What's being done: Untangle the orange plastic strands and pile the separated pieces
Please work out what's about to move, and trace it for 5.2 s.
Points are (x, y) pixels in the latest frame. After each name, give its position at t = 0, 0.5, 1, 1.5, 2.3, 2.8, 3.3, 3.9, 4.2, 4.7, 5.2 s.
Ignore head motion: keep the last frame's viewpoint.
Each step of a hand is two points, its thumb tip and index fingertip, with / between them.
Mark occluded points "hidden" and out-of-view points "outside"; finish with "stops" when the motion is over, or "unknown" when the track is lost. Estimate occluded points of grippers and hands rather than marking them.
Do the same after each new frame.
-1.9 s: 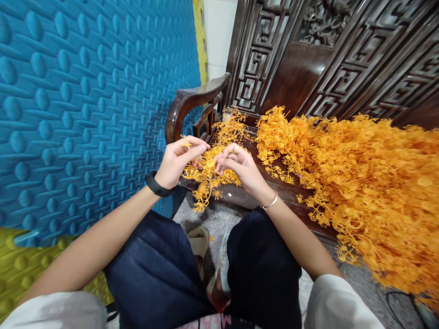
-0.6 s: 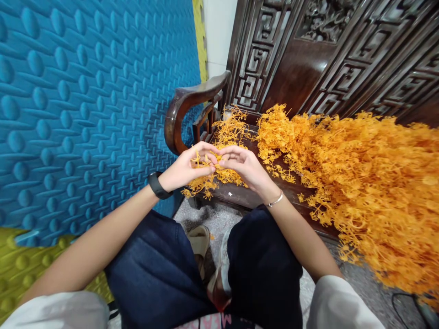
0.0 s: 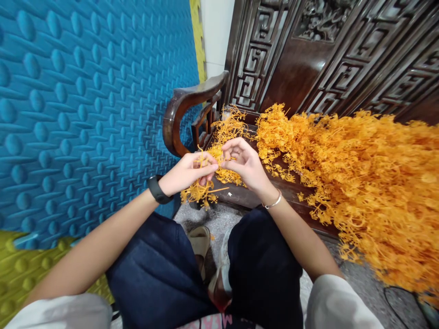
orange plastic branched sprig: (204, 181) (204, 181) (208, 182) (216, 219) (205, 199) (206, 185) (204, 194) (213, 203) (209, 190) (210, 187) (207, 187)
left hand: (221, 168)/(216, 170) (221, 161)/(212, 169) (220, 156)/(213, 169) (235, 203)/(231, 210) (222, 175)/(227, 181) (206, 157)/(222, 159) (208, 165)/(213, 166) (220, 173)/(224, 180) (220, 173)/(210, 183) (216, 164)/(210, 174) (220, 161)/(214, 172)
right hand: (220, 164)/(223, 153) (221, 159)/(215, 158) (222, 154)/(215, 154) (255, 165)/(253, 163) (249, 146)/(245, 146) (216, 179)/(216, 175) (198, 191)/(202, 185) (222, 161)/(223, 154) (217, 168)/(220, 161) (220, 159)/(230, 149) (226, 150)/(233, 147)

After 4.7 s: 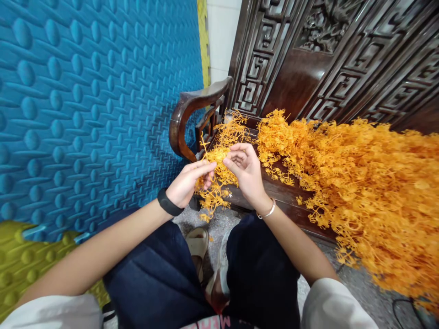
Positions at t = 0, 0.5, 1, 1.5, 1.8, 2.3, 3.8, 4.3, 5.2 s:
orange plastic branched sprig: (213, 186) (210, 186) (202, 206) (203, 205) (209, 199) (210, 199) (205, 191) (205, 190) (216, 194)
left hand: (219, 164)/(213, 174) (223, 162)/(217, 172) (217, 179)/(215, 191) (217, 180)/(215, 192) (220, 180)/(219, 191) (224, 184)/(219, 195) (216, 175)/(217, 175) (212, 169)/(209, 173) (220, 172)/(220, 186)
right hand: (223, 160)/(232, 151) (228, 151)/(235, 149) (246, 149)/(248, 147) (252, 164)/(250, 160) (255, 169)/(249, 165) (237, 150)/(238, 159) (222, 171)/(231, 165) (213, 180)/(214, 176) (217, 171)/(223, 175)

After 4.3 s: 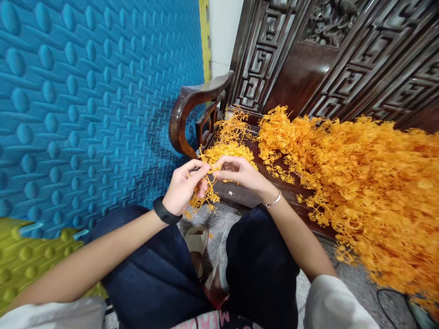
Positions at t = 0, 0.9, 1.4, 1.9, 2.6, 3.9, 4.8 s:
orange plastic branched sprig: (206, 188) (217, 192) (205, 194) (210, 193) (203, 190) (212, 187) (219, 187)
left hand: (213, 167)/(210, 171) (221, 170)/(221, 184) (215, 172)/(213, 189) (220, 173)/(219, 186) (210, 165)/(212, 177) (215, 167)/(213, 163) (217, 165)/(223, 169)
right hand: (213, 178)/(215, 174) (218, 168)/(224, 173) (274, 143)/(275, 146) (249, 160)/(250, 161) (213, 145)/(214, 155) (239, 142)/(240, 145) (246, 138)/(245, 143)

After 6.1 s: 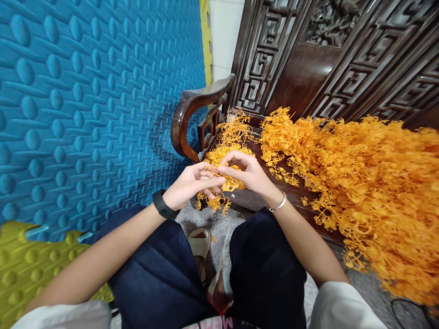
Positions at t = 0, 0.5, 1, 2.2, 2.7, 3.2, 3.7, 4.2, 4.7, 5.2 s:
orange plastic branched sprig: (215, 190) (216, 204) (204, 201) (227, 213) (219, 202) (216, 193) (212, 187) (215, 184) (208, 189) (209, 185)
left hand: (227, 181)/(221, 176) (224, 181)/(206, 195) (220, 174)/(209, 184) (233, 201)/(225, 206) (225, 194)/(223, 192) (218, 194)/(220, 176) (211, 182)/(212, 165) (206, 167)/(202, 159) (199, 165)/(201, 159) (214, 174)/(211, 170)
right hand: (218, 171)/(222, 170) (217, 170)/(222, 170) (220, 162)/(231, 154) (262, 144)/(266, 143) (256, 163)/(253, 163) (254, 149)/(252, 149) (219, 183)/(217, 178) (223, 171)/(218, 166) (220, 181)/(211, 176) (216, 169)/(217, 167)

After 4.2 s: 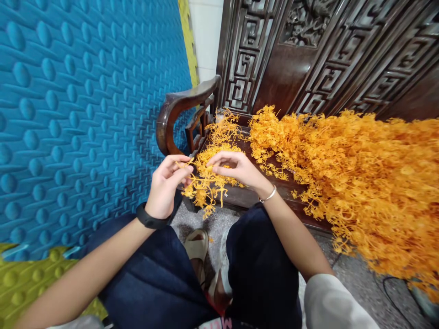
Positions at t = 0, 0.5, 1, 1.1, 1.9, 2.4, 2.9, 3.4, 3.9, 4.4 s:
orange plastic branched sprig: (204, 186) (198, 190) (198, 186) (202, 196) (203, 200) (200, 191) (197, 201) (195, 203) (193, 193) (192, 214)
left hand: (194, 169)/(190, 162) (186, 168)/(188, 162) (202, 175)/(200, 171) (200, 172)/(199, 172) (206, 169)/(203, 166) (207, 165)/(198, 166) (206, 178)/(201, 178) (202, 175)/(204, 178) (194, 169)/(203, 167) (211, 180)/(213, 198)
right hand: (212, 172)/(206, 167) (208, 182)/(199, 177) (203, 170)/(205, 168) (207, 163)/(209, 163) (205, 167)/(211, 171) (208, 155)/(210, 160) (244, 157)/(246, 155) (242, 159)/(243, 158) (224, 154)/(221, 153) (201, 179)/(195, 175)

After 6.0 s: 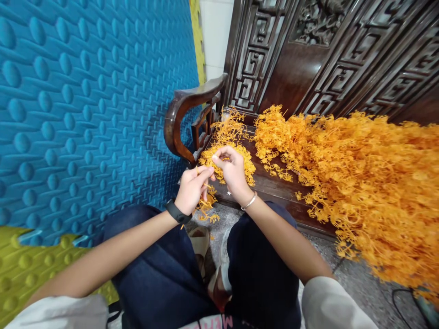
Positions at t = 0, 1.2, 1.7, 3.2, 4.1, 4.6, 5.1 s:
orange plastic branched sprig: (205, 197) (208, 223) (204, 208) (216, 195) (241, 185) (237, 186) (218, 200)
left hand: (215, 167)/(214, 180) (227, 197)/(223, 209) (209, 178)/(219, 189) (212, 147)/(213, 148) (242, 179)/(240, 169) (237, 159)/(240, 157) (246, 155)/(240, 167)

